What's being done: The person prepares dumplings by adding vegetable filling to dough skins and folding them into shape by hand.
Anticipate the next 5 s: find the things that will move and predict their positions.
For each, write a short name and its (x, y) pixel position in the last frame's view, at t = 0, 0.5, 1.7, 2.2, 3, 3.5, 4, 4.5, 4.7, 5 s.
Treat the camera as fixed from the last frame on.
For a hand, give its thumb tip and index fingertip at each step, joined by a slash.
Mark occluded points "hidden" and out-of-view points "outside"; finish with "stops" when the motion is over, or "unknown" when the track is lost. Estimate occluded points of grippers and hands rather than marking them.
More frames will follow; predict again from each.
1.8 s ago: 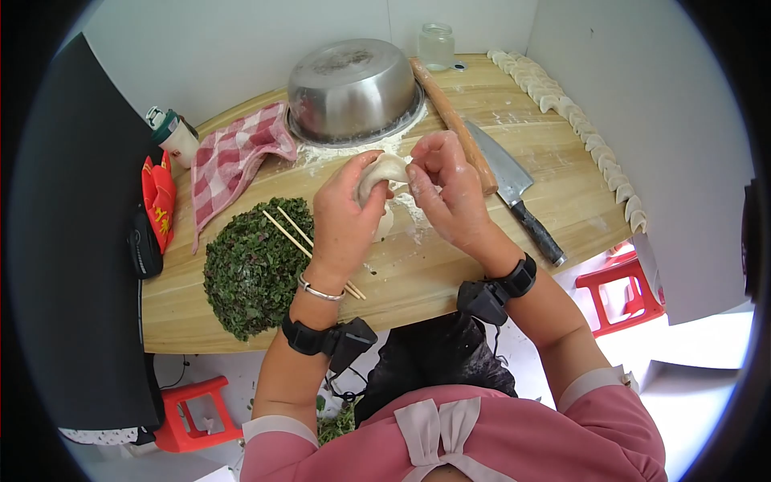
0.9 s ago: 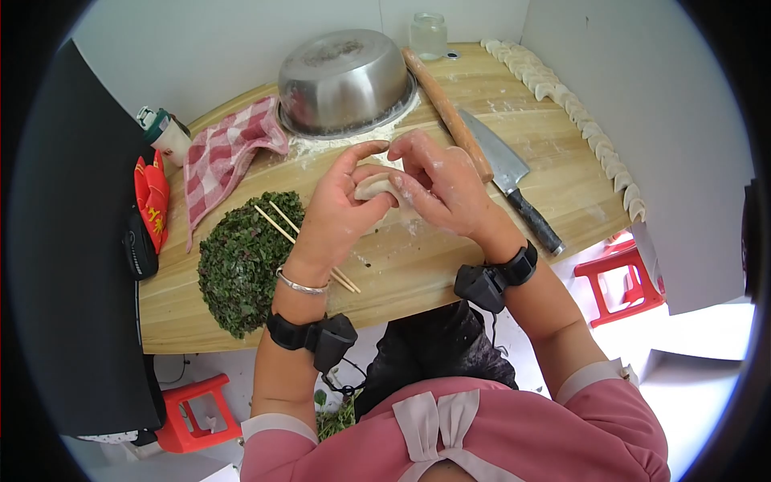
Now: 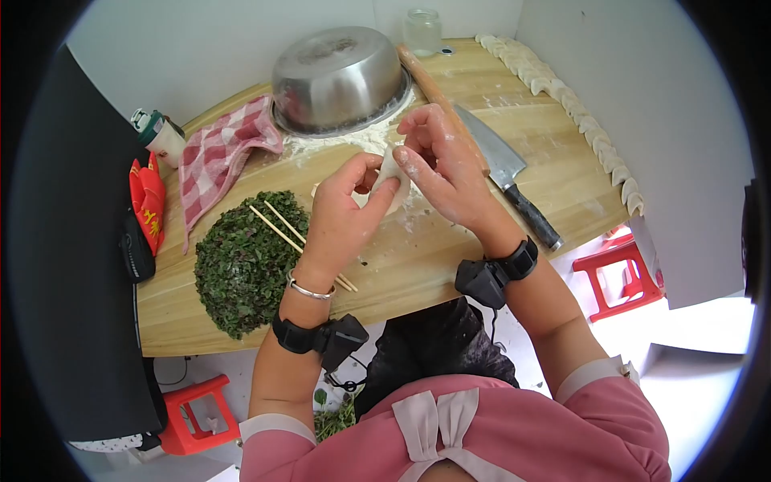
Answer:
folded dumpling: (392, 172) (345, 153) (384, 165) (380, 180) (374, 167) (392, 156) (544, 127) (545, 92) stops
left hand: (393, 183)/(390, 172) (334, 150)/(349, 140) (368, 164)/(373, 157) (391, 189)/(382, 170) (370, 173)/(361, 143) (367, 170)/(364, 182) (388, 191)/(379, 206) (412, 205)/(395, 210) (412, 207)/(397, 211) (394, 203)/(393, 208)
right hand: (401, 152)/(407, 133) (403, 164)/(397, 146) (405, 147)/(405, 136) (394, 162)/(393, 151) (383, 180)/(382, 137) (399, 164)/(398, 134) (555, 130)/(552, 109) (550, 94)/(548, 79) stops

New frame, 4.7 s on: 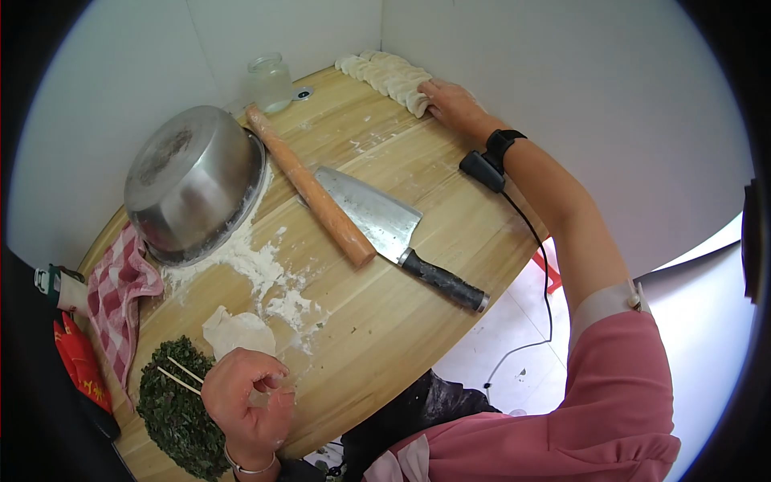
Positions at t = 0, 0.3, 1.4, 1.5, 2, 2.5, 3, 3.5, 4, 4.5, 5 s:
cream-white dumpling wrapper: (219, 327) (219, 327) (219, 327) (219, 327) (216, 324) (221, 325) (219, 294) (216, 349) (213, 366) (216, 368) (201, 351)
pale round dumpling wrapper: (245, 337) (245, 337) (245, 337) (245, 337) (245, 337) (246, 351) (254, 393) (260, 376) stops
left hand: (284, 379)/(274, 378) (266, 376)/(269, 377) outside outside (224, 359)/(185, 332) (238, 373)/(214, 356) (231, 394)/(218, 387) (184, 356)/(180, 343) (177, 373)/(179, 358) (173, 370)/(181, 354) (193, 381)/(189, 368)
right hand: (430, 106)/(422, 91) (435, 105)/(429, 87) (219, 317)/(203, 304) (223, 315)/(207, 303) (212, 318)/(215, 309) (205, 316)/(211, 310) (209, 275)/(212, 267) (208, 352)/(193, 332) (181, 340)/(189, 340) (184, 348)/(190, 352) (174, 322)/(182, 328)

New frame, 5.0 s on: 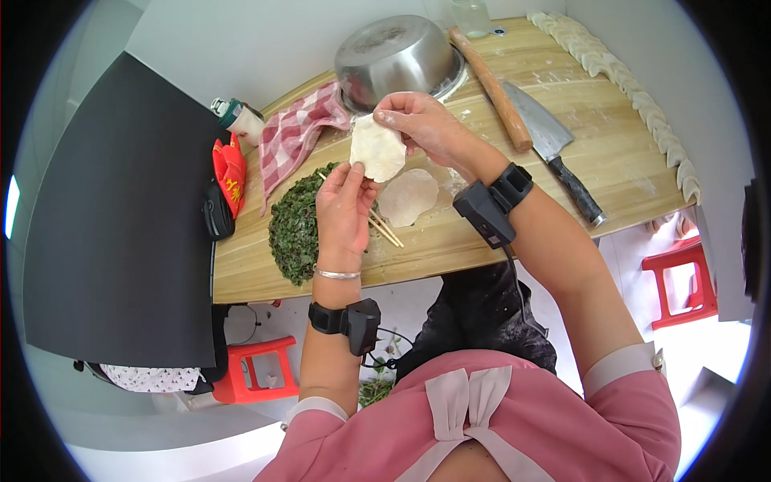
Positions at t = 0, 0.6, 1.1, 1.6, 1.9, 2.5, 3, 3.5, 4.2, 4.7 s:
cream-white dumpling wrapper: (377, 148) (347, 196) (287, 252) (297, 253) (317, 247) (326, 246) (324, 243) (334, 208) (328, 206) (323, 208)
pair of wooden chopsticks: (377, 222) (377, 222) (360, 217) (358, 183) (372, 143) (377, 143) (383, 143) (368, 145) (363, 153) (364, 144)
portion of chopped green filling: hidden hidden hidden hidden hidden hidden (341, 185) (320, 196) (321, 209) (320, 210)
left hand: (358, 165)/(359, 159) (326, 197)/(343, 172) (255, 261)/(273, 231) (273, 262)/(287, 232) (310, 261)/(311, 226) (311, 255)/(318, 225) (302, 248)/(316, 221) (298, 211)/(323, 187) (297, 211)/(315, 188) (294, 213)/(309, 190)
right hand: (373, 113)/(375, 122) (366, 151)/(369, 149) (367, 225)/(360, 221) (353, 189)/(353, 179) (367, 129)/(365, 136) (376, 119)/(369, 131) (382, 123)/(375, 137) (372, 117)/(364, 133) (366, 126)/(359, 140) (370, 115)/(361, 131)

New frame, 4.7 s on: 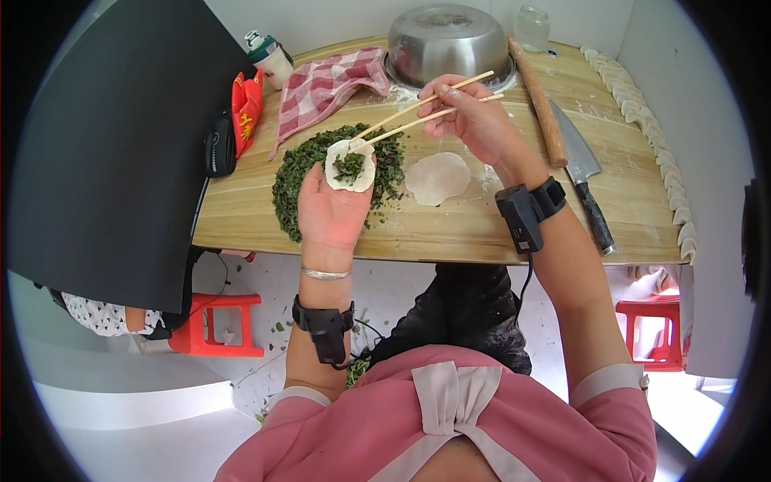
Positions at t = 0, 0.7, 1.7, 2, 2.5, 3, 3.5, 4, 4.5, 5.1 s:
cream-white dumpling wrapper: (351, 165) (336, 169) (360, 173) (360, 176) (359, 181) (346, 177) (346, 178) (354, 188) (359, 191) (364, 195)
pair of wooden chopsticks: (426, 111) (391, 178) stops
left hand: (319, 162)/(342, 142) (317, 157)/(334, 143) (373, 174)/(366, 153) (371, 174)/(365, 156) (372, 175)/(370, 162) (331, 176)/(332, 162) (334, 177)/(336, 164) (342, 186)/(344, 173) (351, 187)/(353, 175) (362, 191)/(364, 179)
right hand: (439, 85)/(423, 97) (393, 181)/(387, 172) (385, 162)/(388, 152) (387, 163)/(389, 153) (385, 168)/(392, 152) (378, 193)/(396, 169) (376, 187)/(383, 178) (375, 199)/(400, 186) (376, 188)/(392, 170) (379, 202)/(394, 180)

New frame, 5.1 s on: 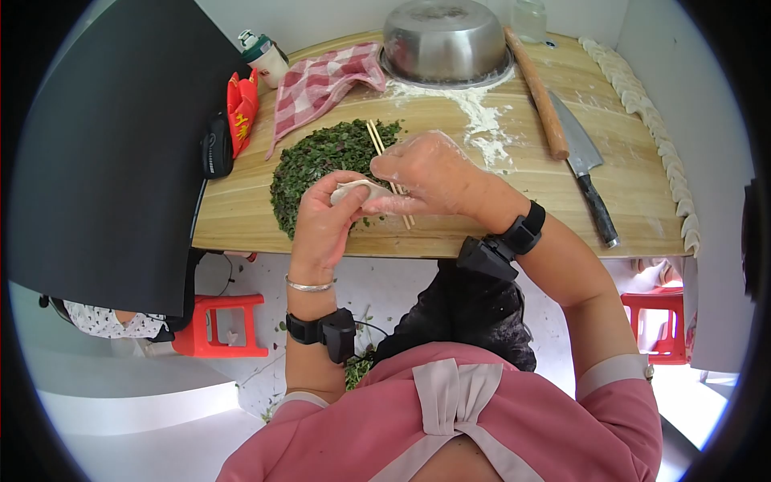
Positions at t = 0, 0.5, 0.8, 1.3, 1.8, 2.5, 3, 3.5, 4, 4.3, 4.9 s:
cream-white dumpling wrapper: (361, 193) (366, 194) (368, 202) (369, 192) (371, 188) (379, 197) (391, 213) (387, 211) (383, 201) (385, 198) (383, 189)
left hand: (359, 188)/(361, 176) (356, 186)/(359, 173) (356, 184)/(363, 177) (360, 185)/(363, 172) (368, 183)/(369, 169) (372, 197)/(381, 180) (387, 198)/(396, 182) (384, 193)/(394, 180) (377, 181)/(381, 176) (379, 184)/(391, 180) (376, 177)/(390, 168)
right hand: (377, 199)/(391, 176) (376, 194)/(385, 172) (373, 194)/(381, 177) (378, 188)/(389, 171) (366, 190)/(381, 177) (377, 209)/(401, 189) (381, 183)/(399, 176) (377, 181)/(392, 176) (377, 169)/(394, 167) (375, 164)/(390, 165) (377, 157)/(394, 164)

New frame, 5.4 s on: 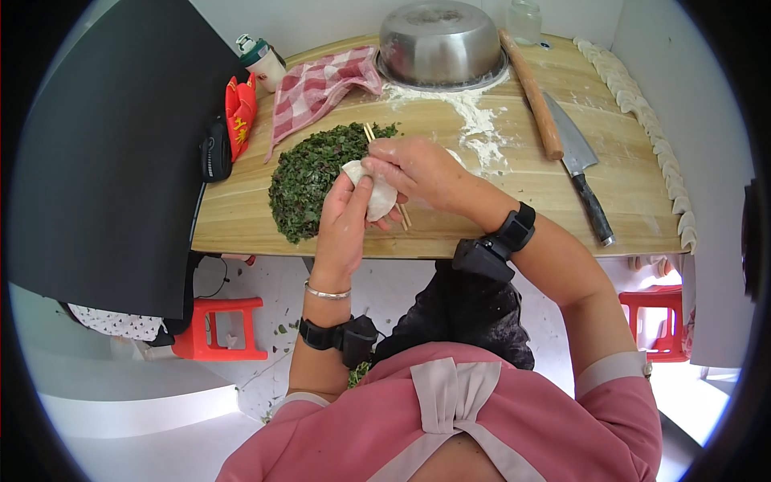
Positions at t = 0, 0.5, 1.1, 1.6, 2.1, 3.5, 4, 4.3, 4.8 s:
cream-white dumpling wrapper: (375, 189) (368, 185) (368, 188) (373, 188) (357, 180) (364, 158) (626, 109) (630, 117) (635, 115)
left hand: (366, 174)/(381, 170) (363, 178)/(372, 169) (360, 179)/(366, 177) (355, 180)/(370, 178) (351, 178)/(358, 169) (365, 184)/(369, 187) (404, 219)/(401, 221) stops
right hand: (373, 166)/(384, 174) (369, 170)/(384, 167) (373, 171)/(386, 173) (379, 168)/(395, 170) (378, 166)/(389, 169) (387, 163)/(373, 140) (631, 115)/(632, 106) (637, 123)/(636, 116) (645, 114)/(648, 101)

